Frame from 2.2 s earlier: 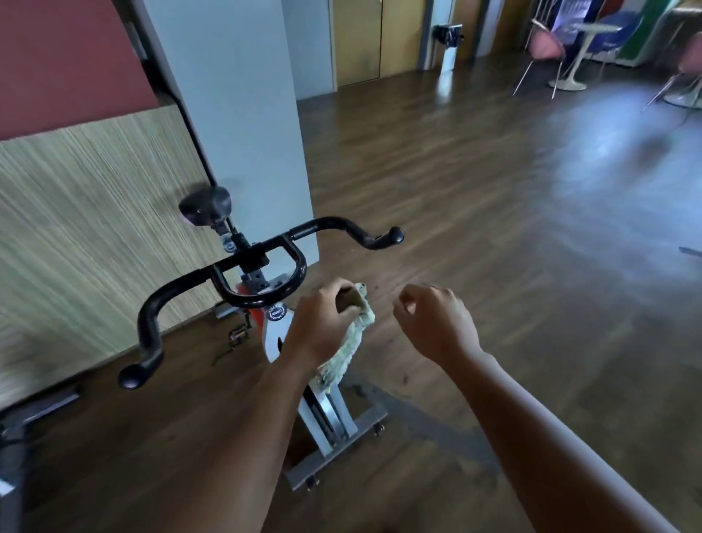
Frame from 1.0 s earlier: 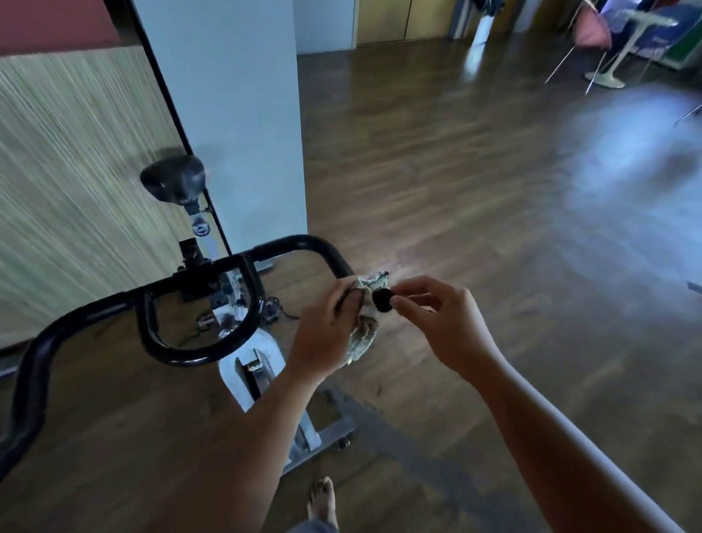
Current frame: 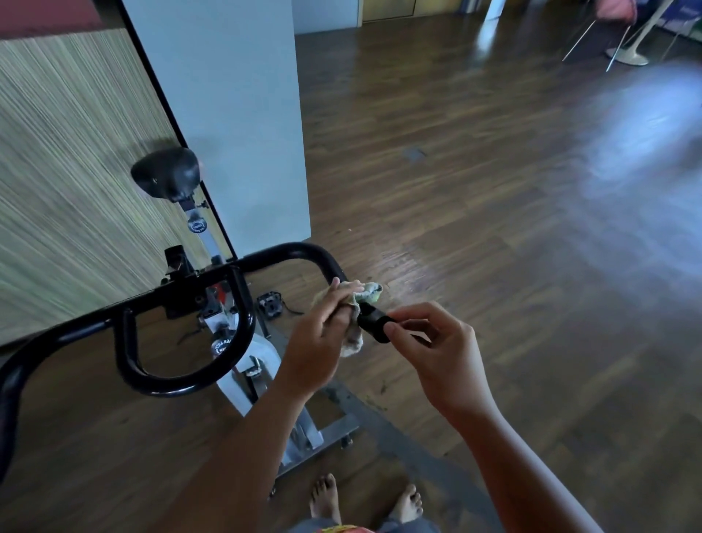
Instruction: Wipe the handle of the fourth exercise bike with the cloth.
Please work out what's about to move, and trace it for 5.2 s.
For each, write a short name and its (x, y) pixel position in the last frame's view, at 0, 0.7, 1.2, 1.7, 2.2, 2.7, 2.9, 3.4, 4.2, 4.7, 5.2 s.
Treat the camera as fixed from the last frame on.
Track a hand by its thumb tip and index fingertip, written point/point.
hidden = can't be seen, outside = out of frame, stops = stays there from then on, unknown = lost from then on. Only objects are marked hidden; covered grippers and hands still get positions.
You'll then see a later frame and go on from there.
grey and yellow striped cloth: (353, 316) (347, 313) (334, 262) (288, 258) (284, 262) (283, 268) (266, 278) (312, 264) (312, 231) (290, 229) (294, 242)
left hand: (342, 311)/(358, 295) (338, 294)/(334, 269) (331, 263)/(324, 243) (282, 264)/(272, 235) (283, 256)/(278, 240) (286, 256)/(281, 232) (276, 257)/(261, 237) (309, 242)/(294, 226) (301, 234)/(296, 223) (296, 257)/(294, 253) (334, 270)/(326, 261)
right hand: (387, 330)/(390, 320) (385, 299)/(381, 309) (349, 262)/(348, 259) (335, 270)/(330, 259) (335, 270)/(332, 259) (334, 275)/(334, 262) (334, 275)/(334, 263) (334, 248)/(330, 244) (300, 212)/(295, 199) (284, 214)/(264, 203) (291, 237)/(268, 233)

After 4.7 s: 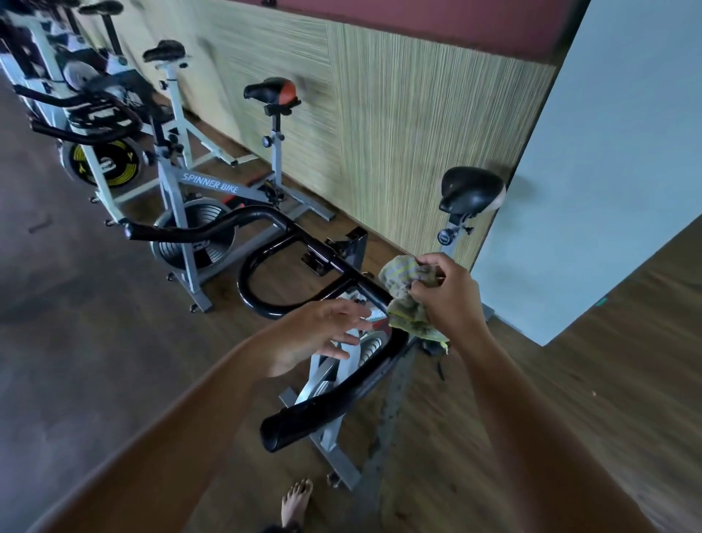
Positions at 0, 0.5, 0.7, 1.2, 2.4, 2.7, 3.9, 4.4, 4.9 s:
grey and yellow striped cloth: (407, 297) (397, 309) (386, 299) (396, 357) (264, 472) (255, 447) (263, 491) (291, 475) (330, 458)
left hand: (359, 314)/(371, 312) (364, 359)/(378, 348) (363, 362)/(377, 353) (334, 370)/(348, 374) (257, 431)/(278, 420) (235, 421)/(256, 411) (245, 446)/(267, 417) (276, 459)/(259, 419) (298, 456)/(275, 433)
right hand: (416, 282)/(416, 260) (395, 302)/(392, 281) (384, 289)/(382, 268) (397, 356)/(395, 329) (276, 464)/(280, 424) (265, 458)/(262, 419) (289, 449)/(281, 423) (307, 434)/(303, 414) (376, 395)/(338, 389)

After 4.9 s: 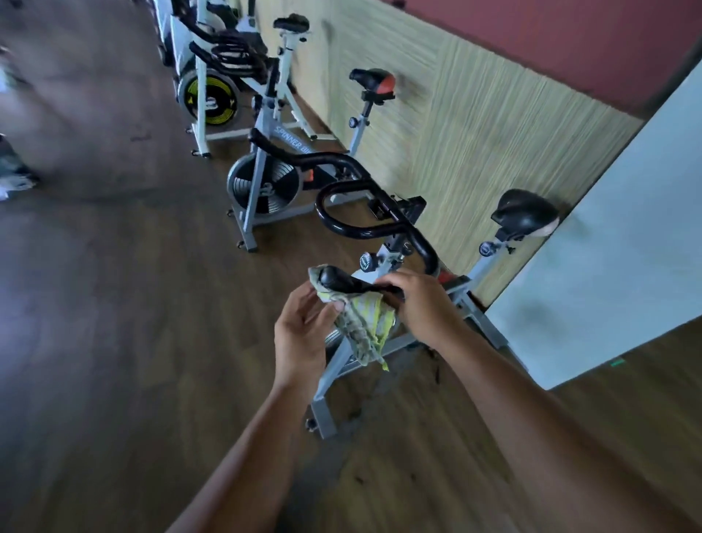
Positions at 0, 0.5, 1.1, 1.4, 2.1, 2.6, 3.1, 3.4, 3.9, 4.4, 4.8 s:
grey and yellow striped cloth: (359, 316) (359, 320) (358, 319) (368, 322) (353, 307) (361, 315) (393, 318) (424, 310) (435, 285) (431, 272) (436, 293)
left hand: (338, 304)/(326, 286) (343, 305)/(330, 280) (343, 304)/(338, 292) (352, 310)/(345, 299) (345, 306)/(339, 294) (351, 310)/(338, 298) (386, 312)/(366, 296) (413, 299)/(396, 279) (426, 278)/(420, 263) (417, 259)/(405, 243) (423, 279)/(415, 261)
right hand: (402, 298)/(375, 284) (383, 296)/(378, 282) (393, 301)/(379, 286) (392, 296)/(378, 288) (386, 301)/(377, 290) (388, 299)/(377, 288) (421, 293)/(415, 286) stops

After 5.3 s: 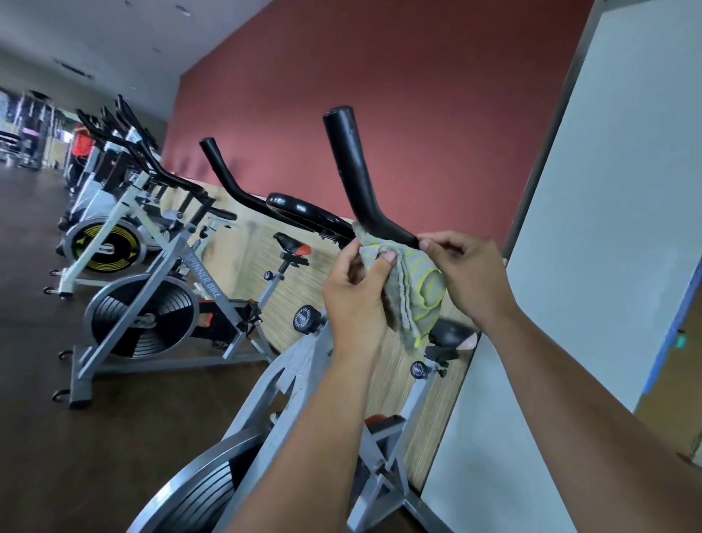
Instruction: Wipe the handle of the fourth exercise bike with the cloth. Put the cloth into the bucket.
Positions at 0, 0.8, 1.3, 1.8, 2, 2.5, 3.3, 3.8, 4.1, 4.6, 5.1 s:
grey and yellow striped cloth: (410, 286) (368, 227) (360, 236) (339, 147) (347, 219) (309, 340) (109, 274) hidden hidden hidden hidden
left hand: (390, 257)/(377, 239) (358, 202)/(344, 171) (350, 223)/(354, 190) (315, 156)/(338, 107) (329, 215)/(349, 178) (321, 298)/(330, 268) (162, 223)/(169, 229) unknown
right hand: (423, 239)/(416, 238) (387, 213)/(379, 210) (387, 219)/(378, 212) (386, 219)/(379, 212) (386, 226)/(378, 214) (360, 315)/(349, 320) (203, 287)/(204, 313) outside unknown

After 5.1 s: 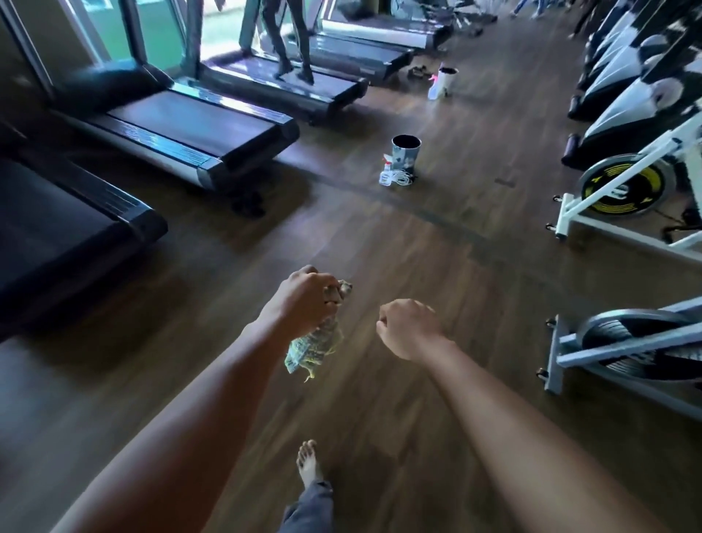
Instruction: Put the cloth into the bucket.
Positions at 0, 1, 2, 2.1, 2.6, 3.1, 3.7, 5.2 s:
grey and yellow striped cloth: (316, 339) (343, 139) (341, 80) (346, 75) (358, 57) (363, 42) (385, 35) (401, 72)
left hand: (336, 304)/(342, 290) (355, 124)/(354, 119) (350, 71)/(352, 68) (354, 67)/(356, 64) (363, 50)/(366, 46) (368, 36)/(374, 33) (389, 30)/(393, 28) (408, 68)/(410, 67)
right hand: (379, 321)/(384, 322) (375, 137)/(376, 144) (363, 76)/(365, 81) (366, 72)/(368, 77) (371, 56)/(373, 61) (371, 39)/(369, 43) (392, 32)/(392, 34) (405, 74)/(403, 76)

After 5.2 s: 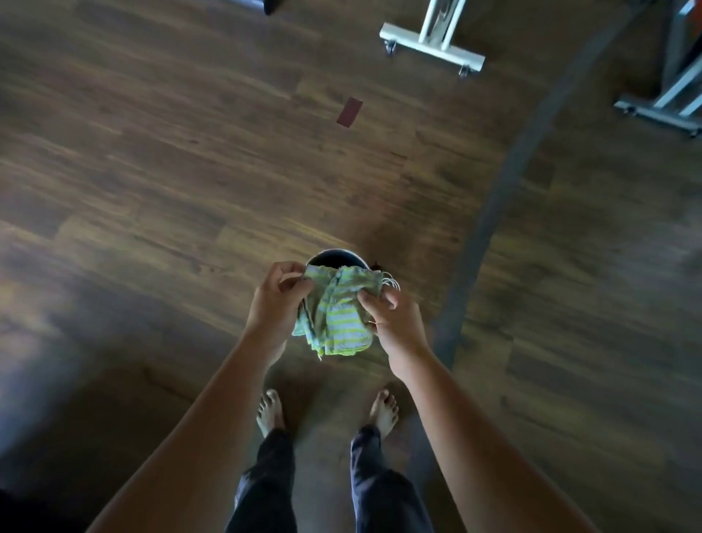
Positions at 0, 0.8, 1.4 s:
grey and yellow striped cloth: (338, 310) (316, 316) (322, 316)
left hand: (313, 282)/(309, 270) (307, 302)/(304, 298) (307, 300)/(305, 297)
right hand: (358, 293)/(358, 302) (329, 313)/(330, 315) (334, 314)/(339, 315)

